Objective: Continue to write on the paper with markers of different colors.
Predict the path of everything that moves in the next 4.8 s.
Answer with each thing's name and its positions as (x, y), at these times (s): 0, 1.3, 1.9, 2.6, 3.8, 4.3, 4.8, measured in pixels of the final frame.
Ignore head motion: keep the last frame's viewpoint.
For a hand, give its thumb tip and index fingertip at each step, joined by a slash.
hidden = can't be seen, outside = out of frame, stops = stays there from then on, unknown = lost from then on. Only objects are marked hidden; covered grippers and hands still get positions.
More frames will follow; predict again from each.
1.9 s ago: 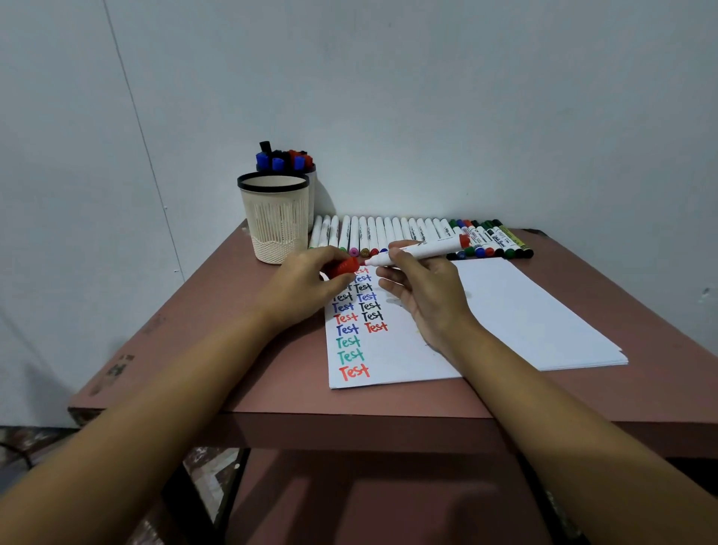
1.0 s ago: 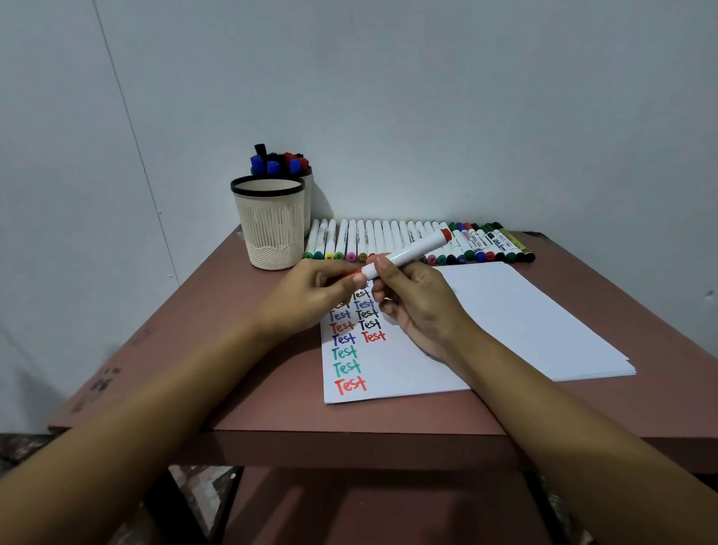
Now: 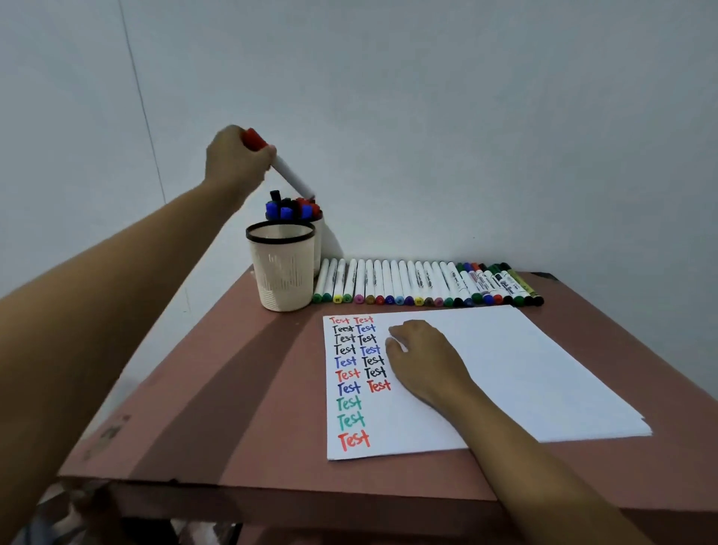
white marker with red cap: (280, 166) hidden (300, 215) stops
yellow-green marker with black cap: (522, 283) (522, 283) (522, 283) (520, 280) (420, 314) (416, 316) (443, 319)
left hand: (269, 146)/(261, 146) (321, 188)/(331, 177) (344, 329)/(340, 314) (346, 328)/(343, 309) (388, 337)/(384, 313) (391, 336)/(379, 327) (319, 305)/(339, 297)
right hand: (389, 334)/(389, 320) (386, 337)/(387, 320) (402, 321)/(395, 318) (538, 295)/(543, 294) (395, 304)/(390, 324) (404, 301)/(398, 321) (434, 297)/(433, 303)

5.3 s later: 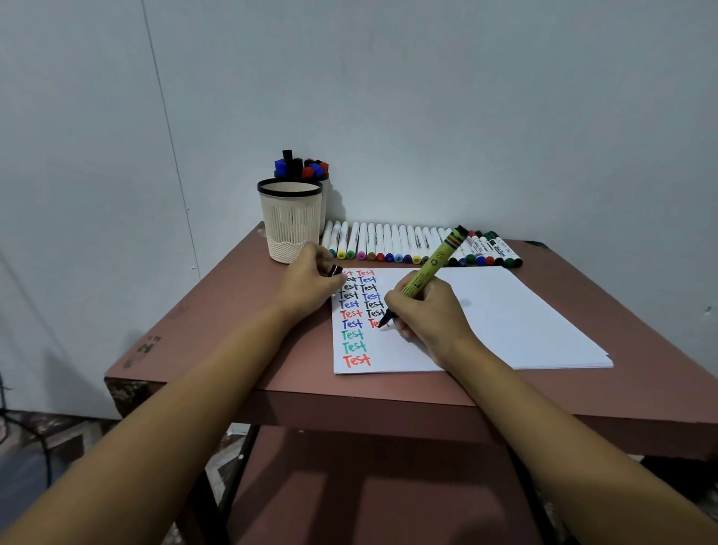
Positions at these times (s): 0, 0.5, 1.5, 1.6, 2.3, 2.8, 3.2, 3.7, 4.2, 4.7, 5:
yellow-green marker with black cap: (425, 275) (419, 277) (418, 277) (424, 275) (427, 275) (424, 276) (459, 267) (432, 253) (423, 255) (419, 254) (346, 195)
left hand: (345, 271)/(332, 256) (346, 273)/(335, 262) (346, 274)/(337, 264) (346, 273)/(337, 264) (346, 275)/(338, 265) (347, 275)/(337, 265) (354, 268)/(357, 255) (368, 274)/(372, 260) (377, 269)/(381, 260) (376, 263)/(381, 257) (318, 187)/(319, 184)
right hand: (387, 301)/(398, 304) (382, 303)/(394, 307) (380, 302)/(402, 307) (383, 300)/(406, 305) (388, 294)/(410, 303) (385, 294)/(408, 303) (415, 269)/(423, 271) (399, 253)/(398, 255) (388, 255)/(390, 276) (390, 250)/(386, 267) (428, 257)/(418, 259)

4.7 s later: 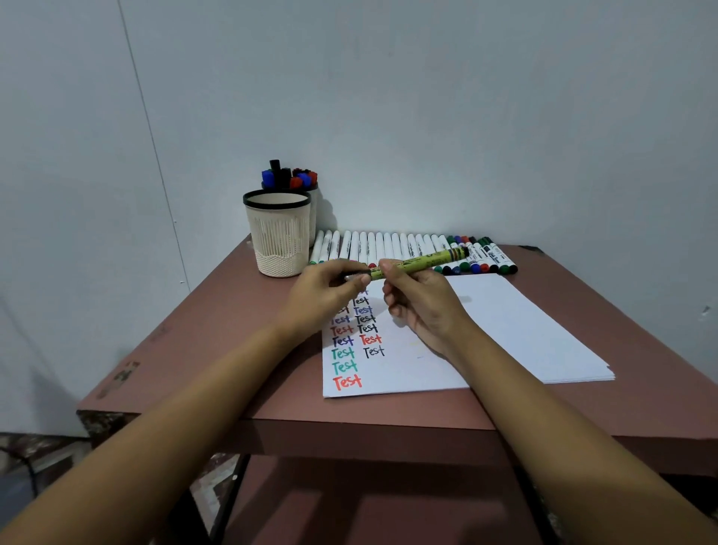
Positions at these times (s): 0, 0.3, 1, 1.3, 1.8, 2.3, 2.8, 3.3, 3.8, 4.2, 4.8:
yellow-green marker with black cap: (411, 265) (333, 206) (279, 192) (291, 199) (291, 207) stops
white marker with black cap: (499, 256) (499, 256) (499, 256) (499, 256) (499, 256) (497, 255) (496, 254) (479, 231) (378, 277) (388, 274) (416, 268)
left hand: (367, 276)/(372, 269) (303, 199)/(305, 196) (272, 190)/(275, 175) (284, 189)/(290, 165) (336, 280)/(337, 272) (343, 283)/(341, 273) (342, 284)/(341, 272) (338, 275)/(338, 258) (359, 288)/(356, 273) (375, 287)/(363, 284) (355, 271)/(346, 267)
right hand: (381, 262)/(377, 280) (420, 268)/(410, 269) (388, 299)/(383, 292) (389, 300)/(384, 292) (388, 302)/(383, 296) (472, 252)/(464, 263) (512, 263)/(510, 258) (506, 238)/(504, 241) (402, 252)/(399, 276) (389, 255)/(385, 280) (418, 245)/(406, 259)

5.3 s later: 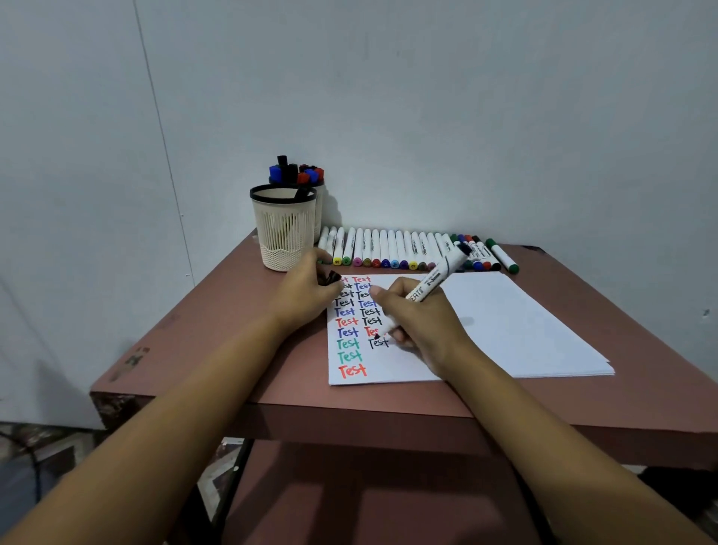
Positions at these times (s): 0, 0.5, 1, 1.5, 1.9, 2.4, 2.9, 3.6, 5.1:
white marker with black cap: (424, 289) (411, 294) (412, 294) (414, 292) (416, 290) (416, 289) (416, 288) (453, 275) (407, 261)
left hand: (342, 279)/(331, 257) (343, 281)/(335, 272) (344, 280)/(336, 272) (344, 282)/(336, 273) (344, 282)/(336, 273) (344, 281)/(336, 272) (344, 281)/(337, 273) (342, 268)/(343, 257) (377, 276)/(380, 269)
right hand: (370, 288)/(396, 308) (377, 310)/(393, 318) (377, 309)/(396, 316) (381, 307)/(400, 316) (384, 306)/(402, 317) (386, 304)/(407, 313) (392, 302)/(408, 311) (403, 255)/(412, 284) (376, 263)/(376, 273)

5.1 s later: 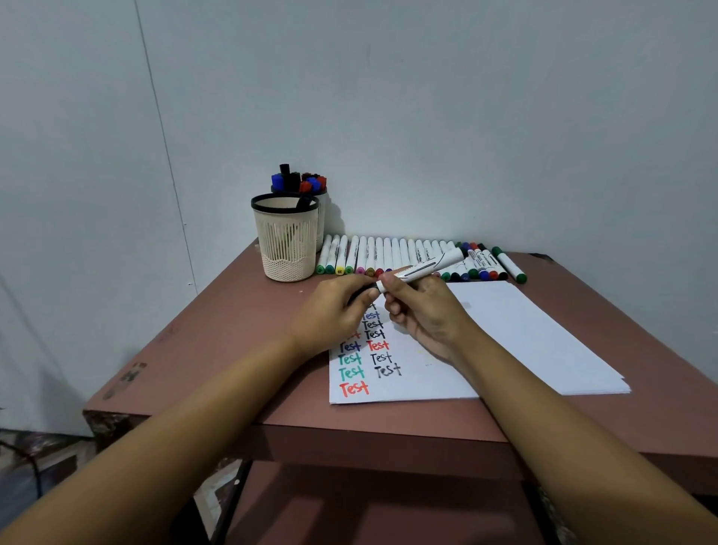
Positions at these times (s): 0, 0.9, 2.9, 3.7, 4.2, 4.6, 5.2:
white marker with black cap: (411, 273) (257, 152) (285, 199) stops
white marker with green cap: (509, 264) (509, 264) (516, 261) (395, 286) (404, 283) (403, 281) (435, 282)
left hand: (380, 288)/(384, 280) (242, 126)/(233, 106) (357, 286)/(355, 275) (370, 295)/(367, 278) (384, 294)/(380, 280) (389, 291)/(387, 271) (336, 265)/(350, 265)
right hand: (379, 274)/(379, 285) (385, 310)/(387, 299) (527, 270)/(528, 270) (432, 271)/(429, 282) (410, 266)/(402, 282) (411, 264)/(403, 278) (437, 261)/(430, 275)

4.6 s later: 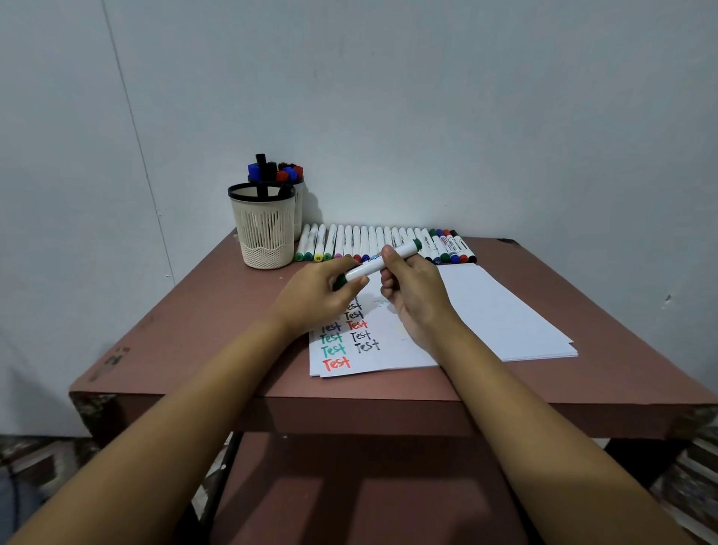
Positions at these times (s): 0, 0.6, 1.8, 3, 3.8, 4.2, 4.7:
white marker with green cap: (377, 263) (406, 263) (397, 303) (400, 299) (398, 299) (401, 298) (423, 263)
left hand: (364, 273)/(362, 255) (313, 250)/(328, 250) (326, 274)/(320, 262) (326, 274)/(319, 262) (326, 274)/(321, 262) (326, 275)/(321, 262) (337, 271)/(334, 250)
right hand: (384, 247)/(377, 260) (408, 244)/(402, 257) (369, 309)/(379, 322) (373, 305)/(386, 320) (374, 302)/(391, 320) (377, 301)/(390, 319) (389, 245)/(392, 269)

